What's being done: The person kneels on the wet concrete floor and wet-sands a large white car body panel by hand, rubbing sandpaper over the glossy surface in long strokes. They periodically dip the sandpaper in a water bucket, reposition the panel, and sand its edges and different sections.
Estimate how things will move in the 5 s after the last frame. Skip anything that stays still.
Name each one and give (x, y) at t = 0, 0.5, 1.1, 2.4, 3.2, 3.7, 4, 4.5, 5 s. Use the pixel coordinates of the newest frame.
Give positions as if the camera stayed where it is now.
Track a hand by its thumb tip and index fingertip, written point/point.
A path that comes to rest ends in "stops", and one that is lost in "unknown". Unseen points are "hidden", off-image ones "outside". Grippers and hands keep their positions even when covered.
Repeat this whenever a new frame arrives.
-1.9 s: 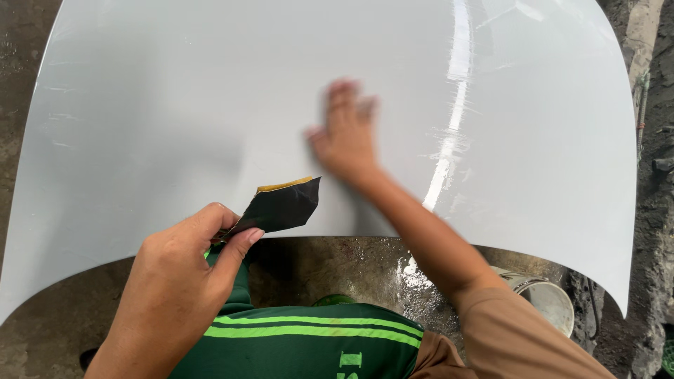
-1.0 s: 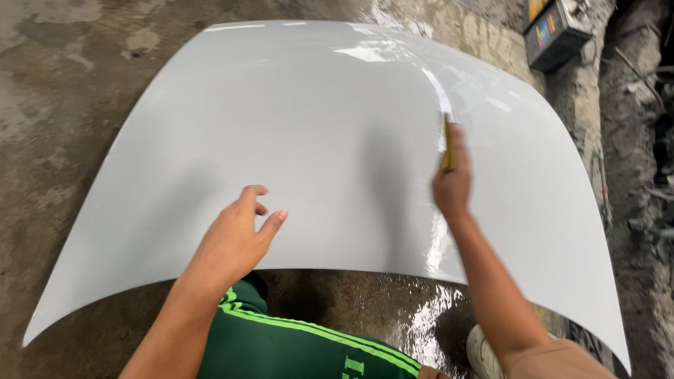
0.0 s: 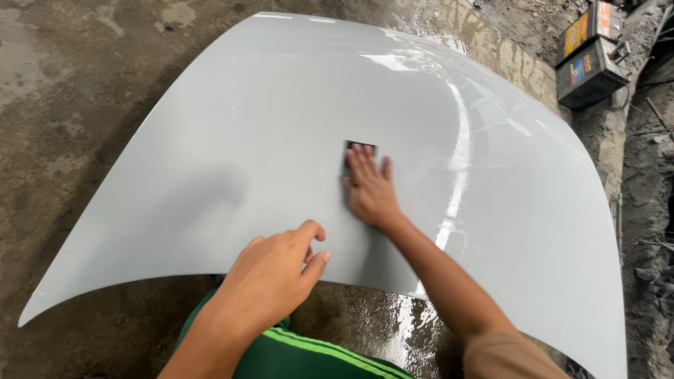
black sandpaper with yellow backing: (360, 155) (484, 183) (443, 168) (518, 195) (378, 109) (396, 144) (404, 153) (511, 152) (409, 161)
left hand: (325, 253)/(319, 237) (294, 274)/(288, 259) (285, 224)/(294, 172) (298, 204)/(306, 156) (347, 124)/(356, 94) (378, 139)/(381, 128) (384, 152)/(389, 142) (305, 179)/(301, 149) (236, 221)/(223, 179)
right hand: (362, 183)/(367, 153) (460, 183)/(491, 170) (403, 175)/(438, 154) (534, 201)/(533, 204) (450, 144)/(421, 136) (425, 205)/(382, 133) (442, 189)/(391, 131) (505, 166)/(517, 132) (389, 176)/(403, 150)

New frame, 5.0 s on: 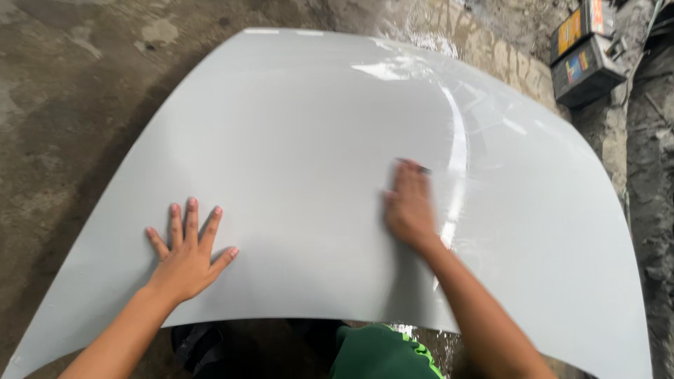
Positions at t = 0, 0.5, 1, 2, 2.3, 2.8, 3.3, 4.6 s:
black sandpaper with yellow backing: (412, 178) (501, 194) (437, 182) (578, 217) (411, 184) outside (348, 217) (324, 206)
left hand: (233, 253)/(217, 209) (234, 260)/(216, 215) (269, 282)/(259, 223) (271, 330)/(299, 263) (263, 320)/(291, 260) (272, 322)/(303, 257) (284, 324)/(309, 254) (227, 301)/(255, 252)
right hand: (392, 194)/(404, 166) (473, 190)/(490, 171) (425, 200)/(434, 177) (611, 231)/(596, 196) (443, 194)/(429, 163) outside (338, 244)/(351, 212) (318, 235)/(327, 203)

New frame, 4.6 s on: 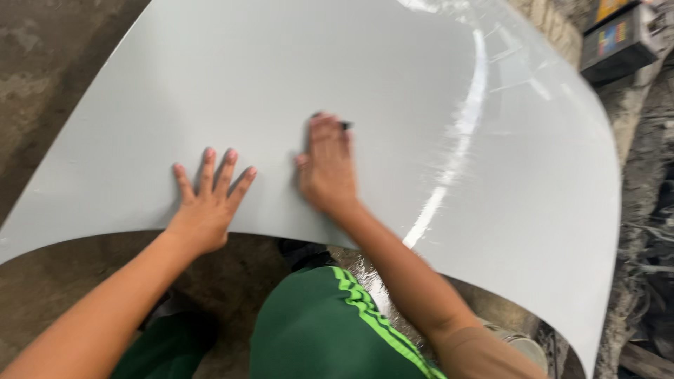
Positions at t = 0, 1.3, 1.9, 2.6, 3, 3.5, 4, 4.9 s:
black sandpaper with yellow backing: (330, 132) (416, 242) (466, 274) (455, 192) (405, 206) (247, 177) (298, 174) (123, 123)
left hand: (217, 217)/(250, 170) (209, 212)/(245, 164) (208, 212)/(238, 167) (213, 211)/(248, 167) (182, 207)/(205, 158) (76, 231)/(45, 205) (88, 224)/(65, 209) (71, 227)/(65, 217)
right hand: (319, 163)/(333, 129) (396, 261)/(418, 232) (439, 283)/(464, 260) (434, 199)/(459, 177) (385, 231)/(399, 197) (234, 213)/(235, 168) (284, 203)/(281, 161) (129, 161)/(109, 118)

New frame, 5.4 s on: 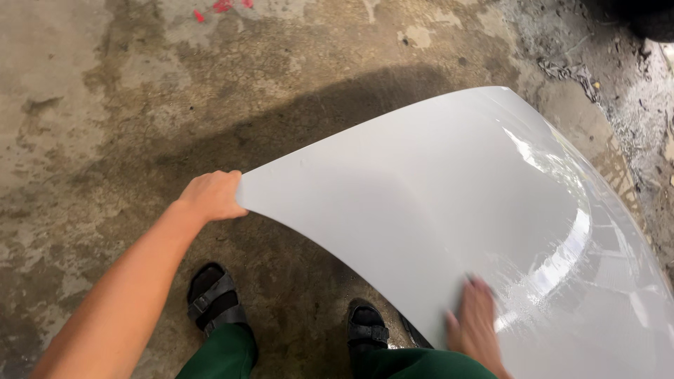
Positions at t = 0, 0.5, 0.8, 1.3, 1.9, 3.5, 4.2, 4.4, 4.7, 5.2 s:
black sandpaper with yellow backing: (477, 294) (396, 175) (391, 160) (382, 136) (588, 329) (599, 264) (520, 185) (640, 362) (546, 220) (427, 121)
left hand: (245, 207)/(234, 189) (313, 158)/(301, 150) (316, 161)/(303, 157) (308, 164)/(297, 157) (303, 168)/(290, 158) (309, 179)/(289, 150) (318, 181)/(294, 156) (318, 182)/(294, 157) (320, 179)/(297, 153) (326, 181)/(303, 157)
right hand: (445, 303)/(470, 274) (373, 198)/(391, 170) (539, 341)/(576, 337) (360, 152)/(380, 130) (564, 312)/(589, 309) (581, 258)/(598, 251) (502, 195)/(519, 178) (616, 336)/(625, 335) (527, 229)/(546, 214) (408, 140)/(419, 114)

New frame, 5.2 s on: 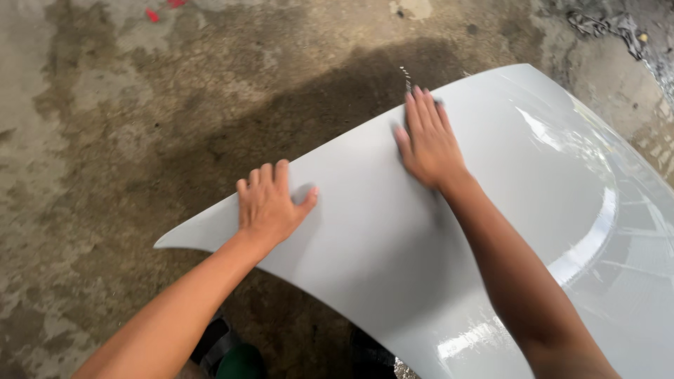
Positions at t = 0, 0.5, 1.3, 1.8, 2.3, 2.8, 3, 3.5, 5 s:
black sandpaper with yellow backing: (424, 114) (457, 243) (475, 328) (364, 195) (399, 262) (420, 312) (471, 360) (293, 176) (445, 322)
left hand: (310, 194)/(283, 168) (222, 205)/(210, 228) (230, 202)/(220, 224) (232, 200)/(223, 224) (233, 199)/(224, 223) (232, 199)/(223, 224) (233, 200)/(224, 225) (234, 200)/(225, 223) (216, 195)/(221, 225)
right hand: (402, 139)/(415, 106) (435, 264)/(443, 226) (452, 350)/(462, 307) (359, 234)/(354, 193) (389, 297)/(389, 252) (402, 335)/(402, 291) (445, 375)/(452, 331) (289, 213)/(285, 174) (426, 349)/(427, 303)

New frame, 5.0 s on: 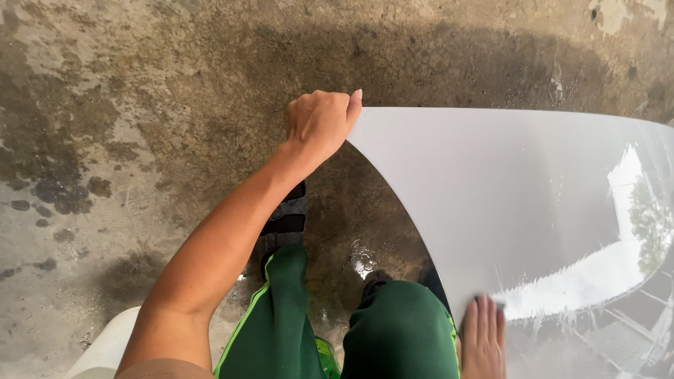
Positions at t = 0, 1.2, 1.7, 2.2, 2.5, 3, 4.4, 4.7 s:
black sandpaper with yellow backing: (484, 318) (386, 138) (428, 213) (345, 116) (435, 204) (441, 211) (480, 130) (504, 292)
left hand: (360, 93)/(339, 125) (312, 74)/(342, 110) (303, 68)/(342, 107) (282, 67)/(342, 101) (295, 72)/(344, 108) (338, 96)/(341, 111) (439, 114)/(425, 95) (449, 93)/(417, 104)
right hand: (453, 329)/(475, 295) (357, 174)/(367, 125) (396, 243)/(405, 195) (334, 163)/(328, 114) (410, 236)/(409, 189) (417, 246)/(436, 205) (438, 144)/(474, 118) (460, 310)/(494, 288)

